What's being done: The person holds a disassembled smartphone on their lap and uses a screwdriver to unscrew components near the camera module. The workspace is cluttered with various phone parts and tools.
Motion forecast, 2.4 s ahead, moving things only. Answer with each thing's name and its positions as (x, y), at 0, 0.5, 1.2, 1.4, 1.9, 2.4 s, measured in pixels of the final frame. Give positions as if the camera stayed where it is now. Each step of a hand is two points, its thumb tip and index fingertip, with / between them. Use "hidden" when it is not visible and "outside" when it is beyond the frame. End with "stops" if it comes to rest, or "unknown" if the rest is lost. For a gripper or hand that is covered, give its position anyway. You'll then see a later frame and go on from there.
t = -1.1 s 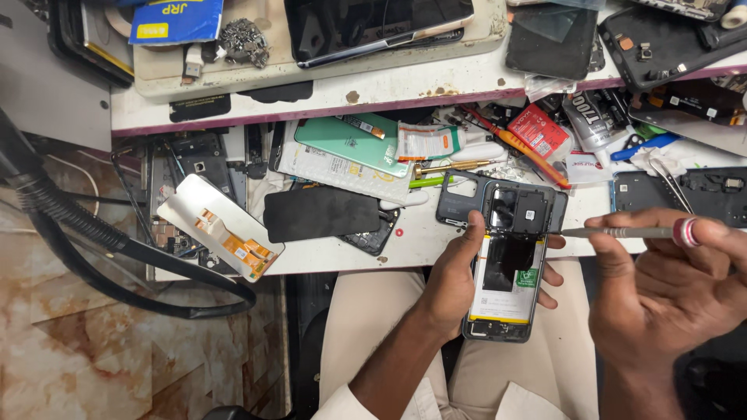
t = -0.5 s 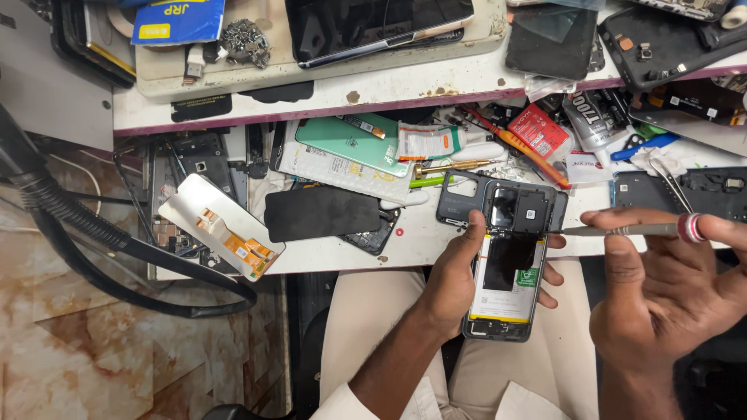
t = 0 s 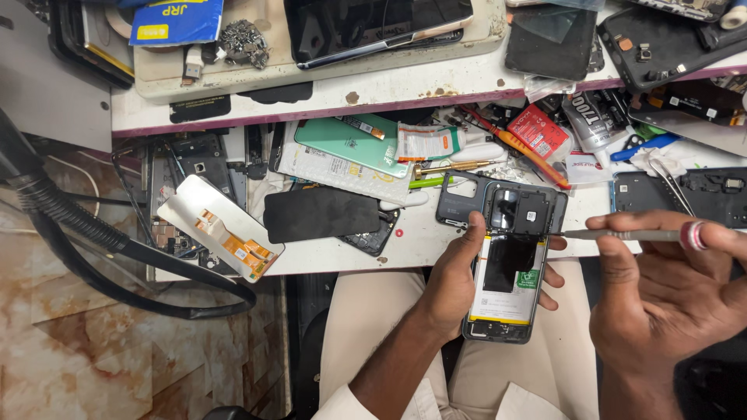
right hand: (602, 242)/(692, 237) (617, 246)/(695, 242) (616, 245)/(689, 240) (613, 246)/(696, 242) (615, 244)/(699, 236) (619, 239)/(697, 228)

